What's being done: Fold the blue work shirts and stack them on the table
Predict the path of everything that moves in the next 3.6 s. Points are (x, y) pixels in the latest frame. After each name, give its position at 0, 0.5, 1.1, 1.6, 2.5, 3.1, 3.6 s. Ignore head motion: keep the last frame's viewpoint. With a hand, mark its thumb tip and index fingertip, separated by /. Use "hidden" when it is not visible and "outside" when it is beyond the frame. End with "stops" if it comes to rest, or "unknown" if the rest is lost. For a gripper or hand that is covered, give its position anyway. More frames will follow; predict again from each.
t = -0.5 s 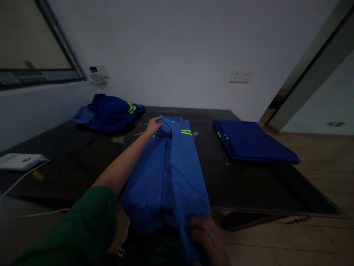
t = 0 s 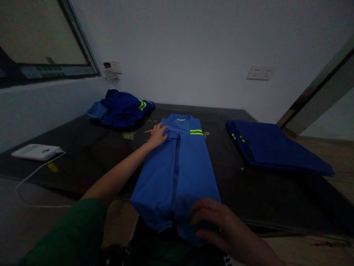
light blue work shirt: (177, 171) (178, 165) (177, 161) (177, 159) (179, 156) (178, 161) (175, 167)
left hand: (166, 136)/(169, 129) (169, 138)/(172, 137) (176, 147)/(178, 146) (180, 147)/(184, 143) (182, 152)/(183, 142) (182, 152)/(184, 142) (155, 170)/(161, 169)
right hand: (195, 232)/(189, 228) (182, 137)/(179, 138) (180, 138)/(178, 137) (180, 138)/(178, 137) (193, 121)/(195, 117) (188, 128)/(191, 124) (212, 175)/(205, 173)

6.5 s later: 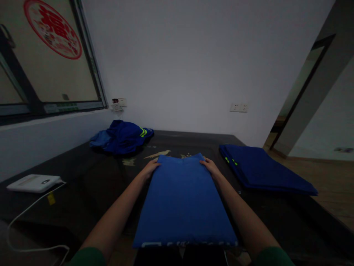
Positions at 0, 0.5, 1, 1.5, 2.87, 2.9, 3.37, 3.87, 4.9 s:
light blue work shirt: (184, 198) (182, 195) (182, 194) (181, 194) (182, 180) (183, 180) (182, 184) stops
right hand: (200, 160)/(199, 159) (202, 161)/(201, 154) (192, 163)/(191, 157) (189, 164)/(190, 158) (198, 175)/(197, 168) (198, 175)/(197, 168) (198, 199)/(195, 184) (195, 211)/(192, 192) unknown

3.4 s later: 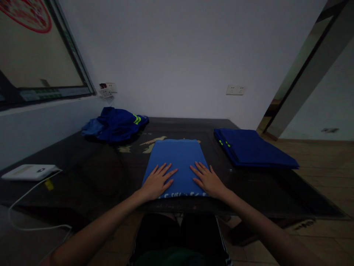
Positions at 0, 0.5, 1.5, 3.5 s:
light blue work shirt: (177, 167) (177, 167) (178, 166) (251, 152)
left hand: (174, 181)/(178, 170) (183, 185)/(185, 171) (153, 164)/(155, 164) (240, 142)/(239, 140)
right hand: (193, 178)/(190, 166) (190, 188)/(187, 173) unknown

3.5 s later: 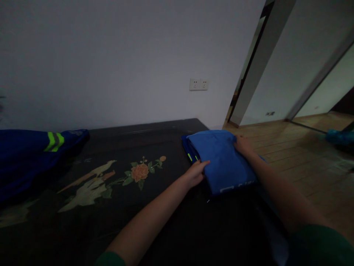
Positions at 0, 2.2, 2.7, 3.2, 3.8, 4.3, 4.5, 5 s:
dark blue work shirt with reflective stripes: (30, 159) (30, 159) (15, 158) outside outside (133, 215) (126, 219) (123, 222)
left hand: (211, 162)/(210, 156) (2, 190)/outside outside outside outside outside/(32, 244) (32, 254)/(33, 238) (30, 260)/(29, 265)

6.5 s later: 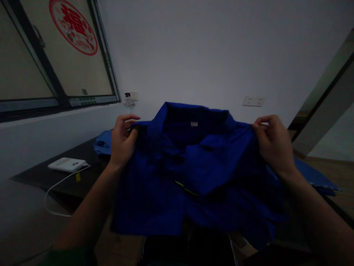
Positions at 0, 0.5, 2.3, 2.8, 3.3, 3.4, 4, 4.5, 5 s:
dark blue work shirt with reflective stripes: (194, 174) (198, 192) (213, 56) (196, 89) (188, 106) (185, 117) (188, 169) stops
left hand: (141, 126)/(139, 120) (158, 172)/(160, 165) unknown
right hand: (252, 125)/(254, 126) (246, 175)/(246, 175) unknown

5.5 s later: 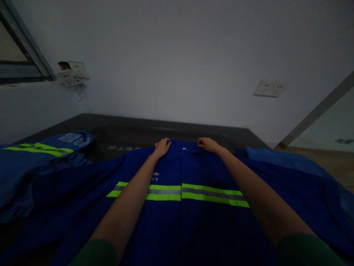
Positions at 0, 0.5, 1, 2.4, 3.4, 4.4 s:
left hand: (170, 142)/(171, 142) (171, 143)/(173, 138) (172, 145)/(171, 138) (198, 145)/(196, 148) (197, 149)/(199, 141) (174, 151)/(173, 145)
right hand: (199, 147)/(197, 145) (170, 140)/(172, 144) (179, 138)/(175, 135) (205, 148)/(203, 147) (205, 150)/(203, 147) (192, 154)/(194, 146)

